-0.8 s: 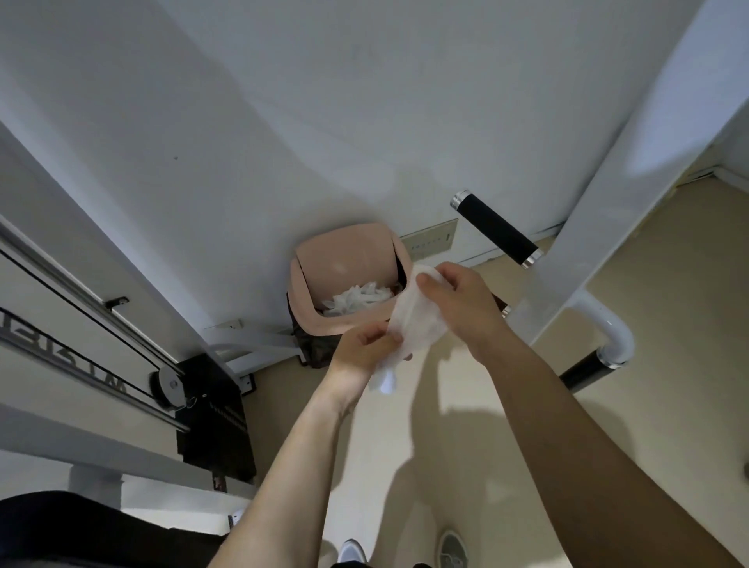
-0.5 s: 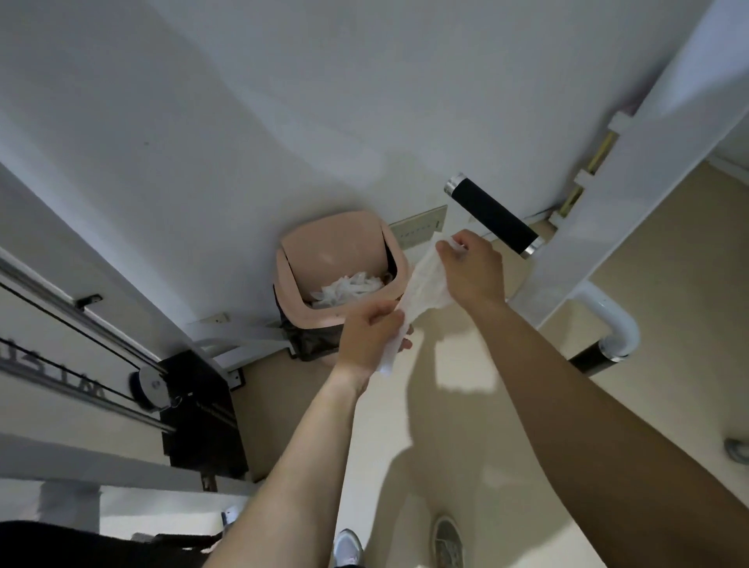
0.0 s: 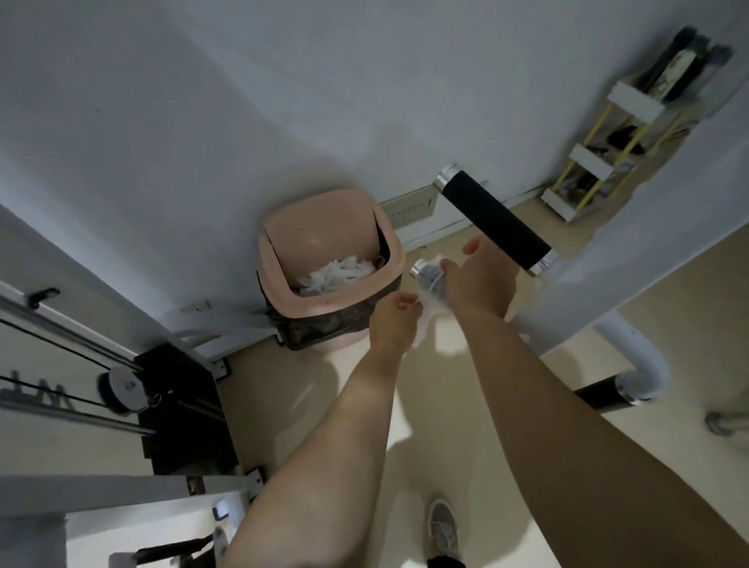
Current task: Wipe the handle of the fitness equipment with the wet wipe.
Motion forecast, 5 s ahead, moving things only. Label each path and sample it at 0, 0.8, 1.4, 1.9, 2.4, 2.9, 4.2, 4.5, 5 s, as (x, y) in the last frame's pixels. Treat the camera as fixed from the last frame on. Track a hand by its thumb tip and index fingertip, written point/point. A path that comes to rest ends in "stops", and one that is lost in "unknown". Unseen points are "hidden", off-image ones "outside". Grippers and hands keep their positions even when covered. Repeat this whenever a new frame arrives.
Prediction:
white wet wipe: (431, 290) (445, 269) (442, 281) (458, 273) (493, 289) (494, 296) (466, 281) (494, 306) (496, 301)
left hand: (421, 308)/(422, 306) (409, 244)/(454, 255) (434, 275)/(443, 290) (439, 277)/(442, 272) (494, 246)/(489, 266) (502, 255)/(488, 267) (459, 248)/(446, 257) (513, 277)/(493, 283) (509, 264)/(487, 276)
right hand: (447, 257)/(465, 250) (463, 249)/(466, 254) (453, 333)/(436, 328) (569, 268)/(685, 220) (579, 234)/(645, 234) (576, 238)/(647, 237) (566, 244)/(637, 238) (574, 244)/(648, 240) (572, 240)/(650, 240)

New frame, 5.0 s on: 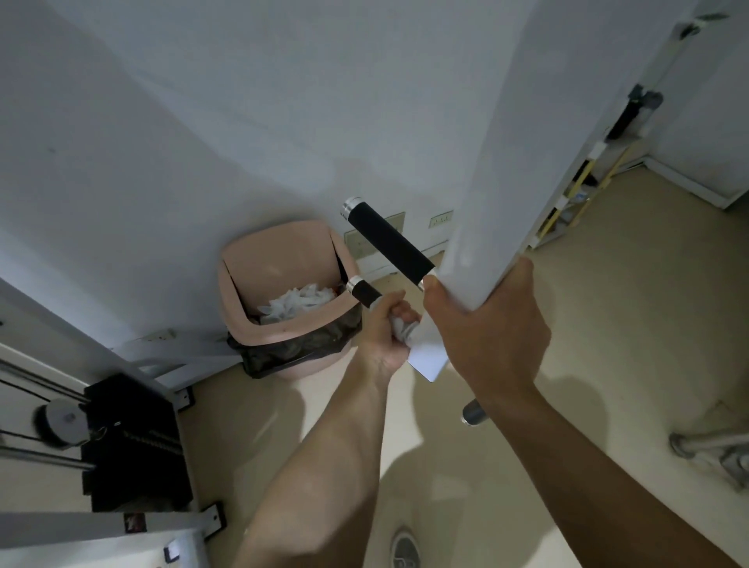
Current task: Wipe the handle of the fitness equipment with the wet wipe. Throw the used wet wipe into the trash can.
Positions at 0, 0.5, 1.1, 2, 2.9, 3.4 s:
white wet wipe: (404, 329) (410, 322) (386, 302) (395, 322) (255, 358) (262, 329)
left hand: (415, 295)/(397, 306) (423, 287)/(408, 294) (383, 271)/(372, 278) (380, 328)/(371, 341) (238, 369)/(242, 379) (250, 330)/(255, 330)
right hand: (426, 277)/(492, 276) (436, 270)/(501, 267) (430, 273)/(496, 267) (442, 277)/(509, 261) (258, 380)/(247, 365) (268, 336)/(266, 333)

